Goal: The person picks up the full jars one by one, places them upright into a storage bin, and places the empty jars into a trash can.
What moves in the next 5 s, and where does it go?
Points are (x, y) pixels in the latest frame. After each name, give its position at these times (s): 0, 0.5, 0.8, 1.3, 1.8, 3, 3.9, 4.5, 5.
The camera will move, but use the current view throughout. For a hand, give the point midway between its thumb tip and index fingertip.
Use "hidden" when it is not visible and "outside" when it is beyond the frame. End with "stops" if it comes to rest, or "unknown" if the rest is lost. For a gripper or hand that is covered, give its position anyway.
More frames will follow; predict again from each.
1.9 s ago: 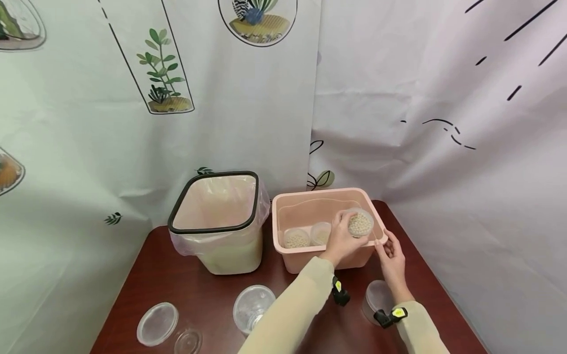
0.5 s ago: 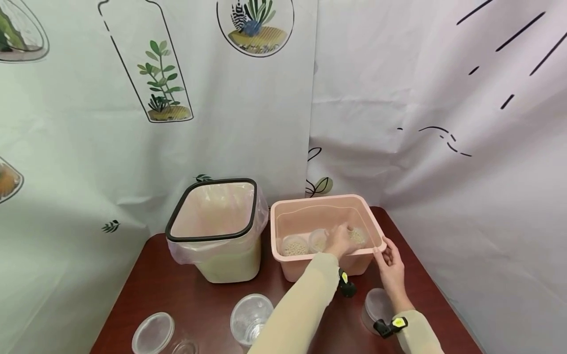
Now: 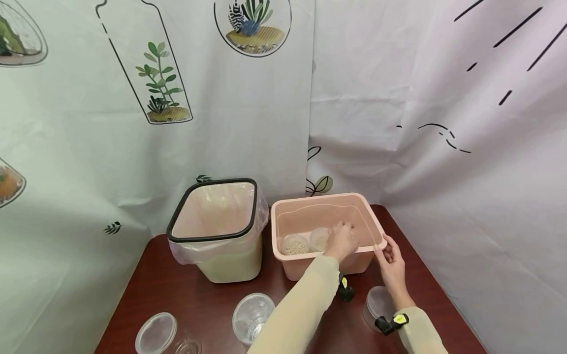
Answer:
small clear jar of pale beans: (355, 239) (350, 240) (347, 240) (341, 241) stops
left hand: (353, 234) (354, 238) (357, 241) (352, 242) (331, 242) (256, 238) (193, 230) (178, 233) (175, 233)
right hand: (380, 244) (379, 244) (379, 244) (379, 244) (379, 243) (377, 274) (385, 302) (382, 311) (381, 316)

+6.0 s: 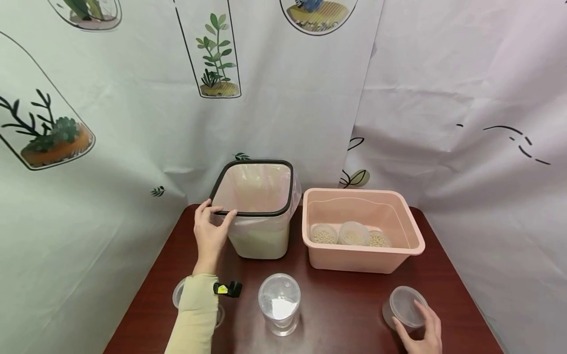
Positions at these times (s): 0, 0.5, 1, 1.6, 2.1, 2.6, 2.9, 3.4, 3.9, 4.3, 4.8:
short empty clear lidded jar: (405, 310) (407, 292) (391, 259) (345, 231) (323, 215) (303, 201) (293, 192) (274, 188) (267, 192) hidden hidden
right hand: (406, 316) (410, 298) (394, 268) (345, 240) (319, 220) (298, 210) (288, 200) (268, 193) (261, 196) (264, 199) (266, 197)

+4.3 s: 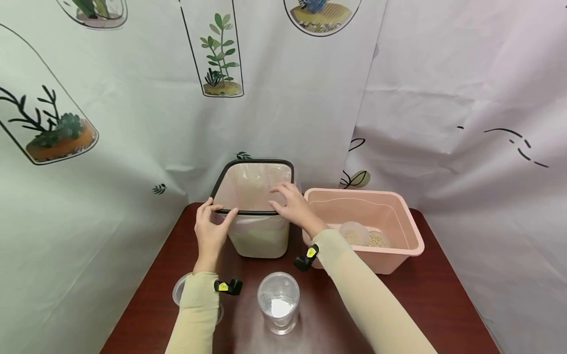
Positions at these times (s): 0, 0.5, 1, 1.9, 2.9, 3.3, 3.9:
right hand: (265, 197) (267, 196) (268, 215) (279, 261) (278, 305) stops

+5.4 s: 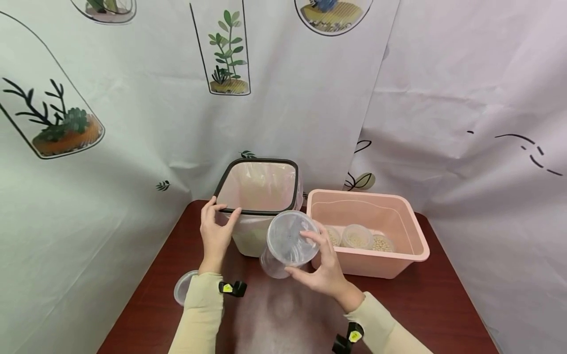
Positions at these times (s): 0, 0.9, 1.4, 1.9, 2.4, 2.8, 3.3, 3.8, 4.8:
wide tall empty clear lidded jar: (289, 245) (288, 214) (286, 199) (282, 184) (277, 182) (272, 185) (266, 190) (244, 200) (244, 200)
right hand: (291, 253) (293, 222) (290, 209) (282, 190) (275, 190) (268, 191) (262, 193) (267, 193) (271, 200)

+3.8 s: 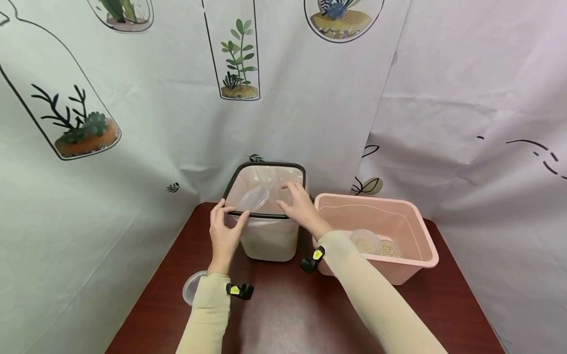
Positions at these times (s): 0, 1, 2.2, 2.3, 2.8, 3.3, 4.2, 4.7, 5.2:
narrow tall empty clear lidded jar: (190, 290) (190, 290) (190, 290) (190, 290) (190, 290) (190, 290) (199, 302) (208, 288) (215, 271)
left hand: (235, 213) (230, 212) (187, 226) (183, 228) (167, 239) (161, 249) (154, 256) (159, 252) (170, 243)
right hand: (275, 196) (279, 202) (248, 235) (246, 239) (228, 256) (204, 283) (192, 299) (206, 278) (219, 259)

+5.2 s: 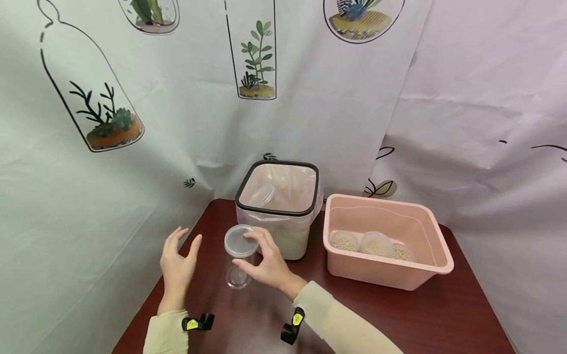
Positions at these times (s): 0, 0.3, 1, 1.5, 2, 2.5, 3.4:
narrow tall empty clear lidded jar: (240, 256) (244, 245) (258, 211) (283, 183) (300, 177) (300, 180) (291, 189)
left hand: (187, 235) (193, 232) (208, 221) (225, 211) (240, 207) stops
right hand: (233, 253) (240, 243) (261, 209) (292, 182) (305, 176) (303, 179) (290, 187)

